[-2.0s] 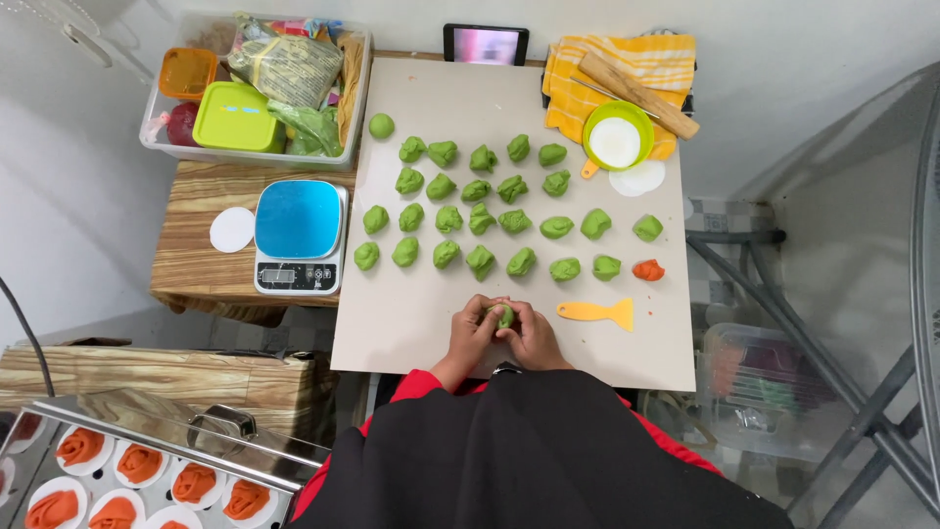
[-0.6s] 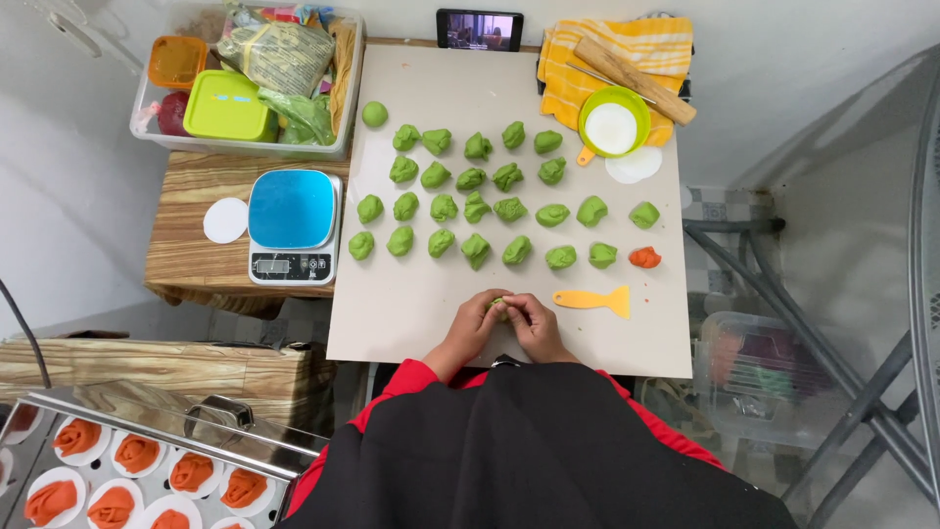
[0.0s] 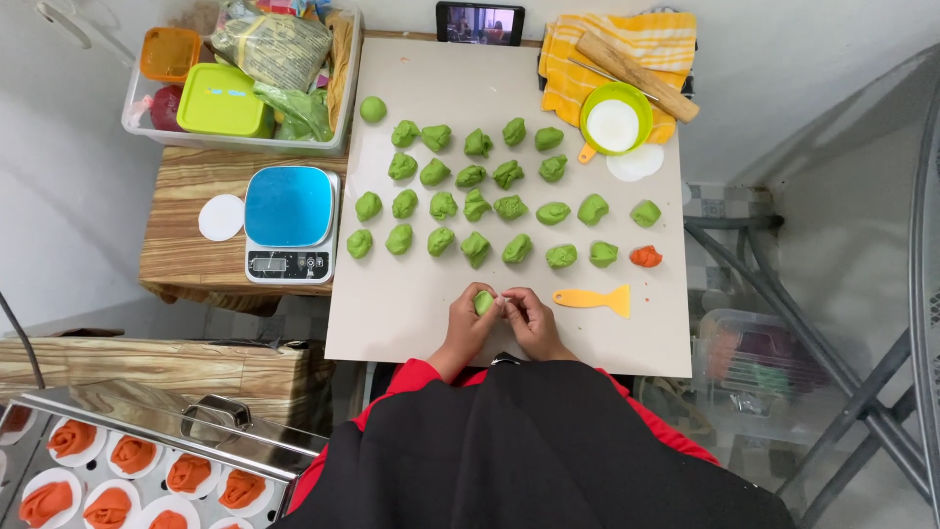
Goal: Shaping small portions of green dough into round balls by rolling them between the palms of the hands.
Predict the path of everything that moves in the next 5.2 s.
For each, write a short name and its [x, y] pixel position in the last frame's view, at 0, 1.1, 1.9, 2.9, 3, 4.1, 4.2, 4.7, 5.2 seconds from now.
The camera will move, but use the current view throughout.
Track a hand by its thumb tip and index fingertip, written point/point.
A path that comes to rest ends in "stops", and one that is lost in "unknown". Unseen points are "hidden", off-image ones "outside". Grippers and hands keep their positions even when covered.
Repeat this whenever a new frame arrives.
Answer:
green dough ball: [483, 303] [487, 304] [520, 305] hidden hidden hidden hidden hidden hidden
left hand: [499, 299]/[495, 294] [488, 295]/[498, 298] [499, 328]/[503, 278] [437, 297]/[438, 276] [442, 295]/[440, 275] [447, 293]/[445, 273] [446, 293]/[444, 273] [456, 290]/[454, 270] [457, 292]/[456, 273]
right hand: [507, 305]/[501, 296] [507, 305]/[503, 299] [517, 310]/[515, 291] [476, 318]/[496, 319] [490, 330]/[512, 333] [496, 317]/[521, 328] [503, 333]/[529, 344] [471, 301]/[499, 285] [518, 338]/[519, 325]

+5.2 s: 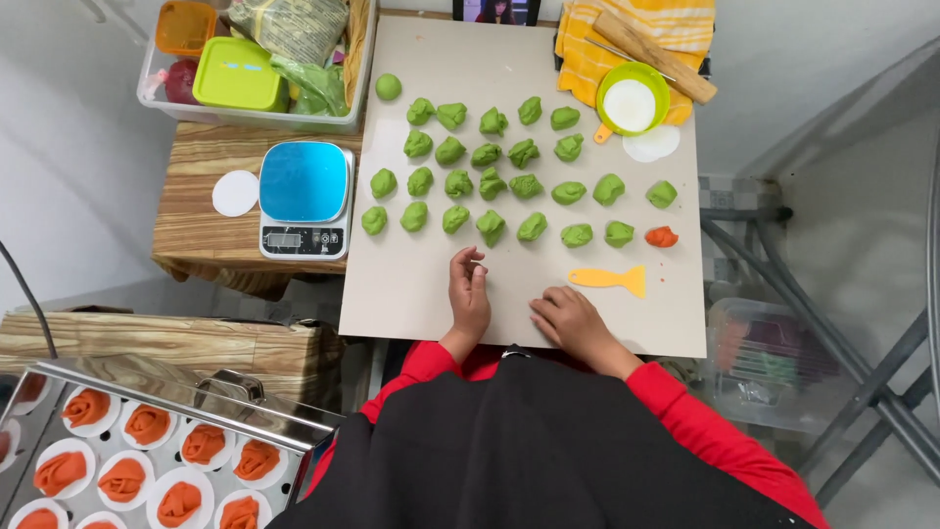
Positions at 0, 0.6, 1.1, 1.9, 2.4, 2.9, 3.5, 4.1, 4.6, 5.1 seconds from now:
yellow plastic dough scraper: [609, 279] [609, 279] [629, 278] stops
left hand: [474, 269]/[473, 250] [479, 266]/[479, 247] [484, 267]/[482, 248] [481, 270]/[479, 251] [490, 266]/[487, 248] [487, 269]/[487, 253] [491, 268]/[491, 252] [492, 267]/[494, 253] [490, 268]/[491, 254] [530, 303]/[523, 276]
right hand: [534, 317]/[534, 305] [503, 278]/[517, 271] [533, 314]/[558, 305] [535, 306]/[556, 301] [498, 282]/[518, 265] [539, 322]/[559, 327] [505, 275]/[524, 271] [519, 317]/[517, 284] [506, 295]/[516, 279] [543, 271]/[537, 266]

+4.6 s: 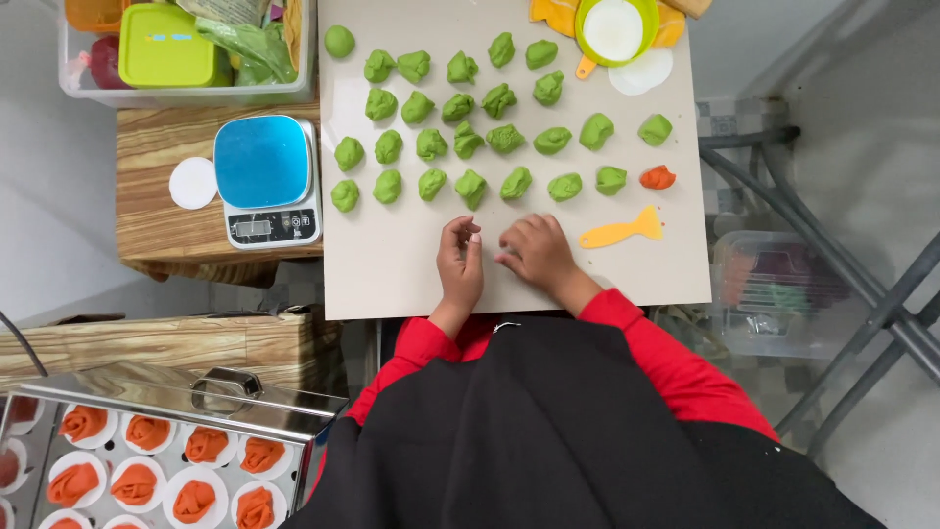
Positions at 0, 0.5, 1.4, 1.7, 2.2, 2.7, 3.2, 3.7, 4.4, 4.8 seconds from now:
green dough ball: hidden [522, 258] [469, 266] [462, 263] [461, 257] [460, 263] [464, 257] [451, 223] [344, 72] [342, 83]
left hand: [473, 236]/[472, 221] [518, 270]/[508, 241] [462, 248]/[476, 253] [445, 233]/[469, 254] [481, 243]/[478, 242] [485, 250]/[479, 265] [451, 239]/[465, 241] [462, 230]/[448, 201] [357, 84]/[335, 68] [362, 148]/[335, 136]
right hand: [494, 262]/[504, 242] [531, 232]/[524, 226] [551, 229]/[532, 218] [550, 232]/[530, 228] [539, 240]/[523, 237] [538, 240]/[525, 238] [539, 240]/[524, 238] [537, 241]/[524, 239] [542, 233]/[530, 230] [538, 232]/[526, 229]

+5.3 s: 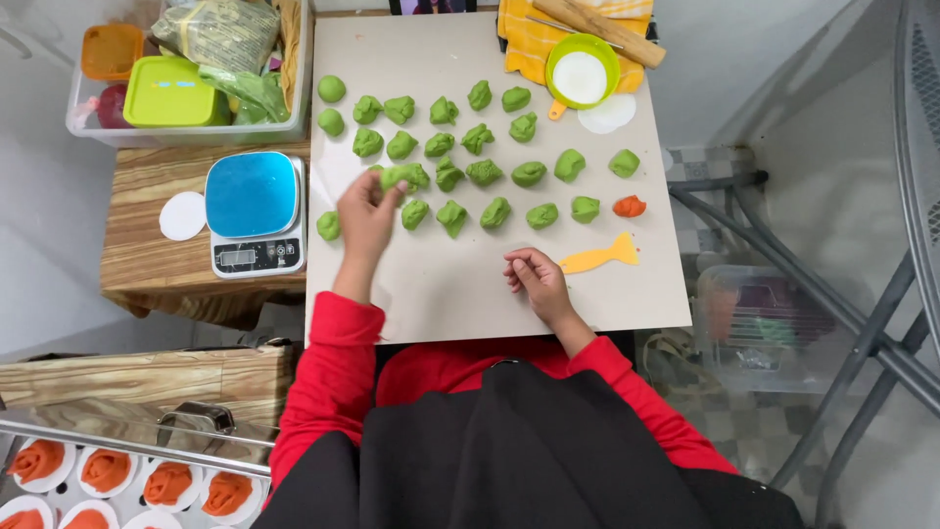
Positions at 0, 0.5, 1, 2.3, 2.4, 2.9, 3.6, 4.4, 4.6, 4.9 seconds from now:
green dough ball: [394, 178] [482, 254] [491, 259] [483, 274] [483, 275] [473, 276] [485, 284] [483, 277] stops
left hand: [402, 185]/[395, 182] [489, 249]/[486, 251] [489, 258]/[485, 247] [477, 242]/[480, 252] [476, 245]/[482, 257] [449, 243]/[472, 273] [476, 251]/[469, 282] [468, 256]/[479, 280] [469, 274]/[481, 263] [473, 295]/[467, 234]
right hand: [518, 261]/[507, 258] [486, 269]/[497, 275] [487, 276]/[497, 268] [481, 280]/[490, 280] [483, 279]/[491, 281] [470, 294]/[481, 281] [482, 286]/[489, 279] [478, 278]/[498, 259] [480, 286]/[487, 257] [480, 281]/[483, 261]

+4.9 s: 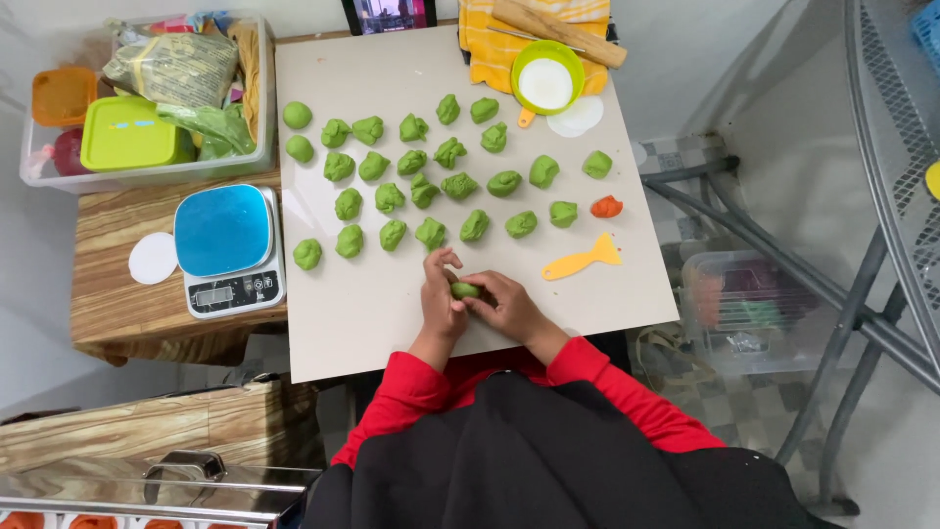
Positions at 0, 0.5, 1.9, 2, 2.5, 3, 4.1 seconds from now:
green dough ball: [464, 289] [463, 288] [460, 293] [455, 294] [473, 283] [474, 270] [459, 284]
left hand: [456, 315]/[445, 252] [450, 257]/[452, 275] [482, 279]/[473, 295] [477, 282]/[466, 293] [494, 327]/[469, 262] [457, 260]/[458, 253] [485, 281]/[458, 281]
right hand: [462, 299]/[463, 278] [469, 305]/[474, 291] [471, 285]/[486, 274] [467, 288]/[482, 276] [469, 299]/[469, 265] [480, 288]/[492, 265] [473, 283]/[480, 278]

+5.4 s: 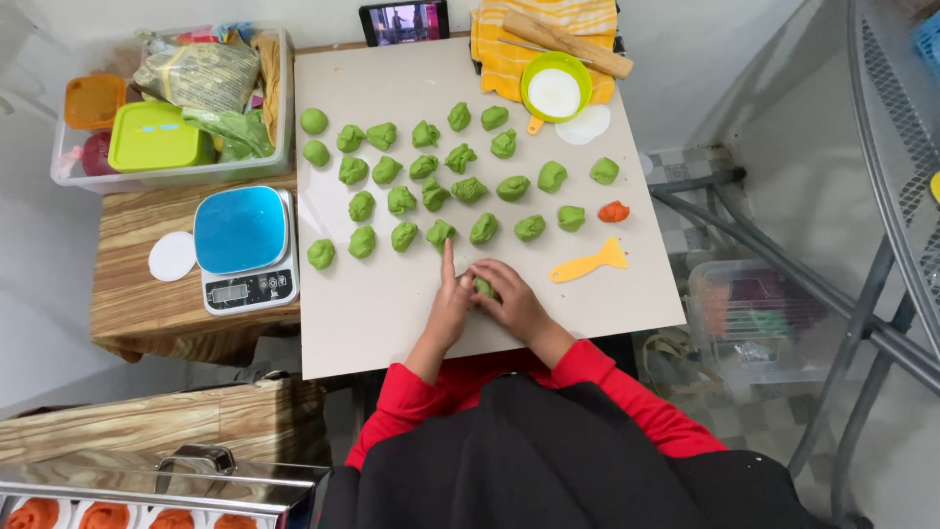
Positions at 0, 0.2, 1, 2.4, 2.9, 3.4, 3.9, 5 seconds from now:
green dough ball: [485, 287] [523, 268] hidden hidden hidden hidden hidden hidden
left hand: [469, 276]/[445, 241] [475, 285]/[467, 251] [449, 278]/[457, 266] [429, 278]/[434, 270] [432, 278]/[437, 271] [435, 276]/[442, 270] [435, 279]/[440, 272] [444, 290]/[426, 263]
right hand: [470, 297]/[471, 265] [530, 250]/[523, 251] [509, 294]/[518, 295] [483, 318]/[506, 310] [474, 300]/[488, 294] [474, 301]/[489, 291] [481, 317]/[493, 309] [461, 273]/[486, 273]

